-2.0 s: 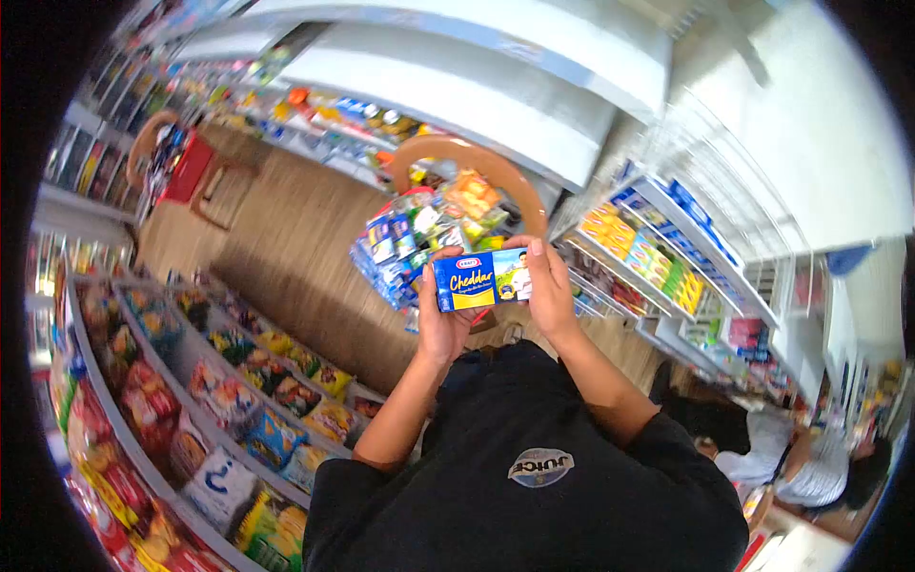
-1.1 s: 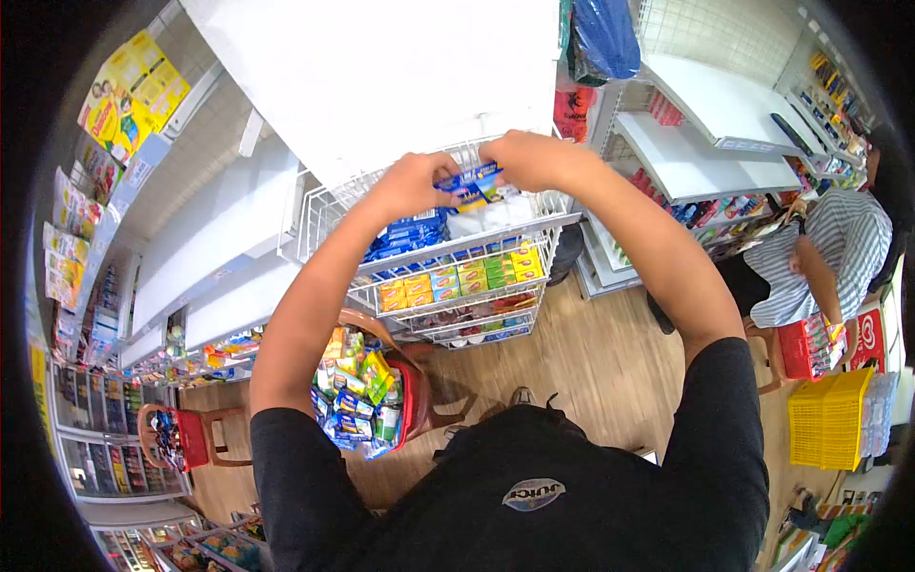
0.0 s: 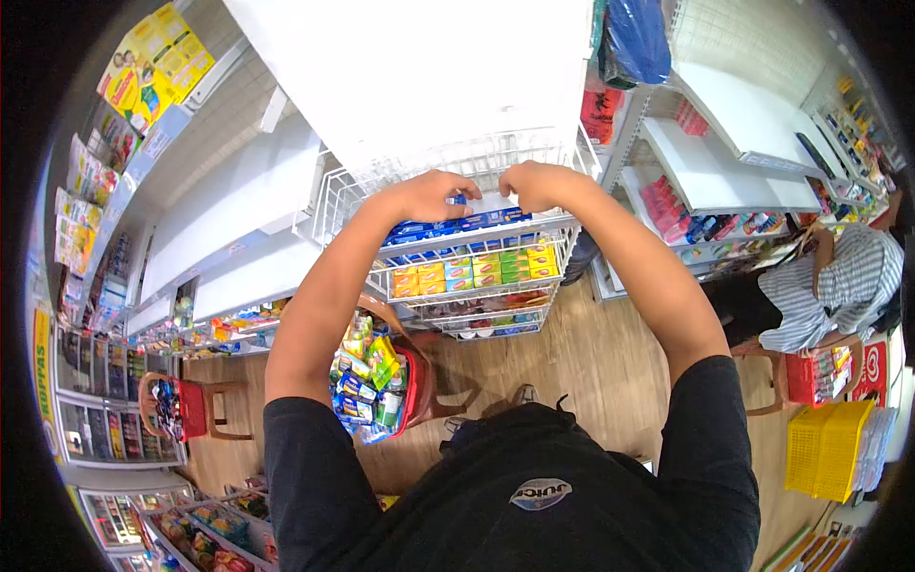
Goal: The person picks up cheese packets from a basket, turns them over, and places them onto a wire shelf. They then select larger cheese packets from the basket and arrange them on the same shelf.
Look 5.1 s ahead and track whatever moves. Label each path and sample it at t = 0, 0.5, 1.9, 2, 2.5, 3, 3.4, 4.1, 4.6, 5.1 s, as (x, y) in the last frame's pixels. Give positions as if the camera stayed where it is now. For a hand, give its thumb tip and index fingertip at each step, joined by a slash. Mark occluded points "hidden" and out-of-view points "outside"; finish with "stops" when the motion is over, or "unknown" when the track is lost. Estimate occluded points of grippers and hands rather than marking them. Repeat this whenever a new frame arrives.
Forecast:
blue Kraft Cheddar box: hidden hidden (343, 421) (341, 421) (339, 418) (307, 435) (285, 445) (273, 430) (337, 367) (504, 266)
left hand: (469, 209)/(476, 195) (295, 349)/(298, 341) (355, 428)/(362, 421) (354, 429)/(360, 422) (346, 436)/(354, 428) (294, 456)/(309, 430) (261, 460)/(273, 437) (259, 446)/(265, 416) (295, 367)/(313, 335) (436, 249)/(466, 225)
right hand: (529, 198)/(509, 192) (358, 317)/(350, 320) (329, 425)/(321, 411) (328, 423)/(321, 411) (324, 411)/(316, 406) (280, 432)/(284, 440) (257, 445)/(260, 451) (262, 399)/(264, 406) (353, 323)/(344, 329) (552, 214)/(520, 225)

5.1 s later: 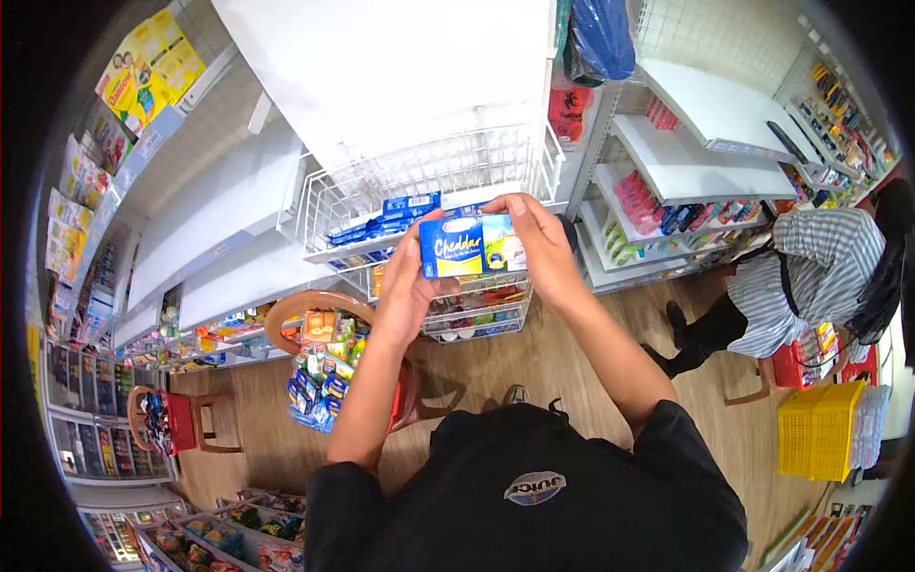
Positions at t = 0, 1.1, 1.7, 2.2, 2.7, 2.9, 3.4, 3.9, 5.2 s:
blue Kraft Cheddar box: (473, 246) (461, 194) (458, 199) (458, 199) hidden hidden hidden hidden hidden
blue Kraft Cheddar box: hidden hidden hidden hidden (334, 414) (334, 414) (336, 414) (330, 413) (298, 435)
left hand: (410, 233)/(438, 212) (443, 199)/(444, 192) (438, 188)/(444, 179) (314, 331)/(315, 322) (368, 459)/(371, 455) (350, 453)/(354, 450) (341, 413)/(345, 421) (334, 416)/(340, 419) (285, 461)/(289, 427)
right hand: (516, 196)/(488, 210) (494, 189)/(481, 185) (487, 179)/(470, 168) (419, 253)/(404, 254) (378, 411)/(374, 414) (356, 406)/(353, 405) (322, 407)/(313, 401) (310, 408)/(305, 405) (272, 404)/(284, 420)

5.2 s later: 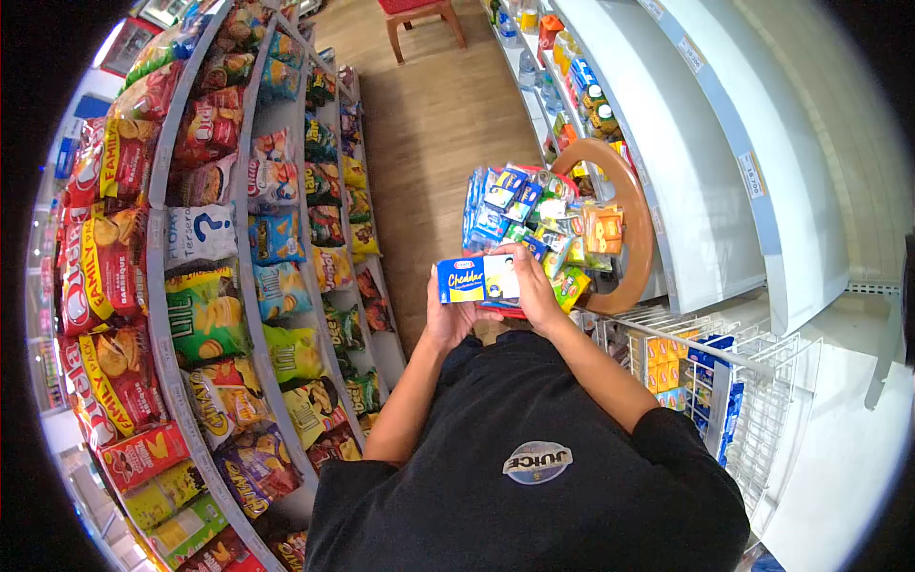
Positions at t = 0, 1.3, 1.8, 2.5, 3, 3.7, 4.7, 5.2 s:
blue Kraft Cheddar box: (478, 279) (599, 339) (761, 420) (723, 391) (722, 394) (723, 398) hidden hidden
left hand: (432, 260)/(483, 251) (608, 267)/(638, 301) (754, 403)/(787, 400) (724, 385)/(737, 383) (715, 379)/(739, 388) (720, 387)/(741, 383) (473, 315)/(479, 316) (483, 265)/(483, 265)
right hand: (521, 244)/(496, 252) (628, 388)/(643, 366) (747, 459)/(771, 456) (711, 429)/(721, 423) (721, 427)/(718, 425) (729, 430)/(730, 431) (555, 334)/(552, 323) (539, 234)/(542, 224)

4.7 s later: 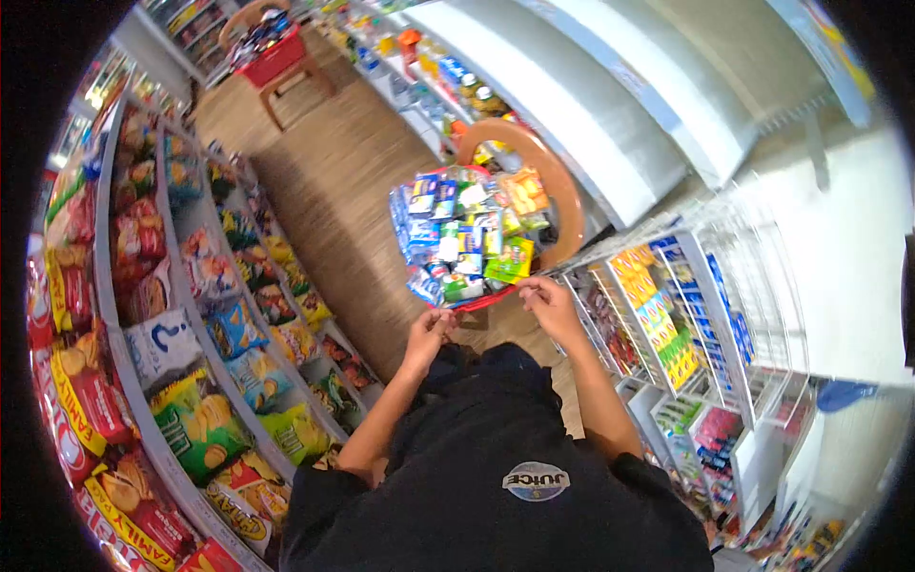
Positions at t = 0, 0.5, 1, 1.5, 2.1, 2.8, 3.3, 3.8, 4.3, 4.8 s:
blue Kraft Cheddar box: (470, 250) (470, 250) (471, 254) (454, 253) (436, 246) (449, 240) (521, 214) (751, 350) (763, 378) (764, 377)
left hand: (447, 311)/(452, 311) (434, 267)/(434, 269) (461, 258)/(461, 262) (451, 260)/(451, 261) (385, 259)/(418, 245) (398, 251)/(424, 227) (464, 185)/(499, 184) (746, 325)/(750, 305) (756, 369)/(765, 357) (755, 371)/(754, 364)
right hand: (528, 289)/(521, 281) (472, 218)/(470, 209) (465, 235)/(465, 221) (436, 230)/(430, 216) (450, 230)/(434, 226) (471, 194)/(450, 204) (550, 208)/(550, 189) (766, 366)/(783, 347) (762, 393)/(774, 382) (759, 393)/(760, 381)

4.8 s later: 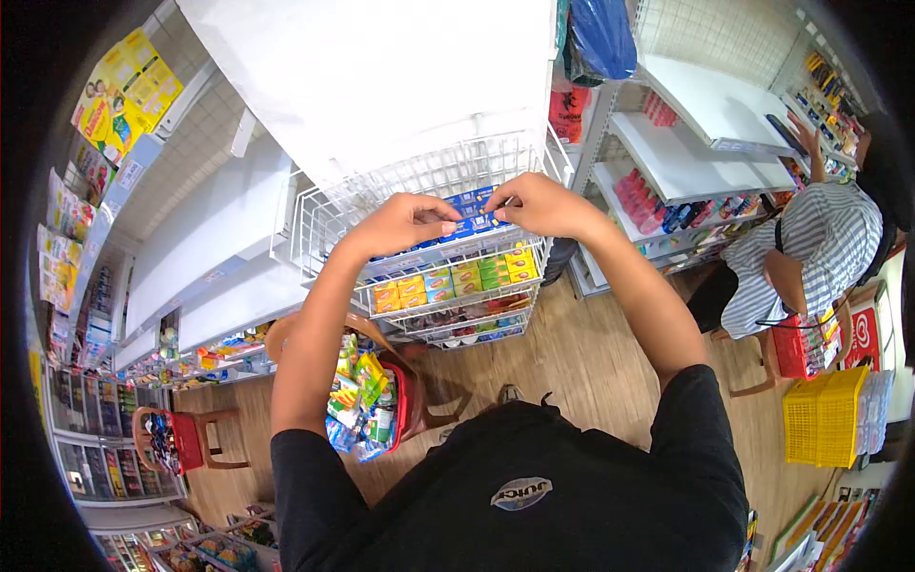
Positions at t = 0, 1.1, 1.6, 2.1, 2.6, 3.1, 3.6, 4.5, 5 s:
blue Kraft Cheddar box: (299, 417) (299, 417) (299, 417) (296, 414) (300, 415) (294, 426) (300, 466) (301, 388) (447, 184)
left hand: (453, 227)/(457, 219) (361, 426)/(364, 418) (334, 453)/(339, 449) (306, 429)/(312, 436) (306, 427)/(311, 432) (293, 444)/(301, 440) (279, 485)/(287, 469) (283, 393)/(282, 365) (431, 199)/(428, 170)
right hand: (500, 214)/(491, 206) (349, 393)/(347, 395) (306, 410)/(308, 411) (288, 403)/(284, 397) (290, 407)/(287, 400) (273, 427)/(271, 428) (263, 438)/(272, 443) (303, 376)/(298, 359) (477, 182)/(466, 157)

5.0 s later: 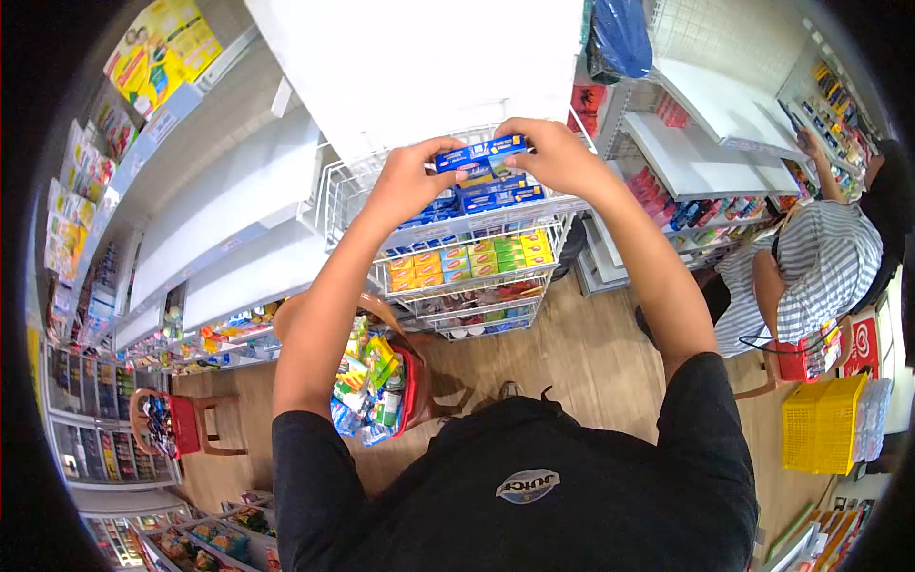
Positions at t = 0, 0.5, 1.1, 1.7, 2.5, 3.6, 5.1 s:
blue Kraft Cheddar box: (480, 157) (495, 183) hidden hidden hidden hidden hidden
blue Kraft Cheddar box: hidden hidden hidden hidden (305, 388) (286, 421) (461, 151)
left hand: (465, 170)/(462, 144) (477, 189)/(481, 180) (416, 196)/(418, 176) (362, 442)/(366, 437) (320, 397)/(320, 406) (287, 447)/(295, 431) (443, 163)/(434, 131)
right hand: (509, 157)/(499, 134) (518, 176)/(511, 168) (499, 166)/(490, 143) (369, 381)/(369, 386) (307, 380)/(304, 372) (287, 393)/(298, 408) (500, 148)/(493, 121)

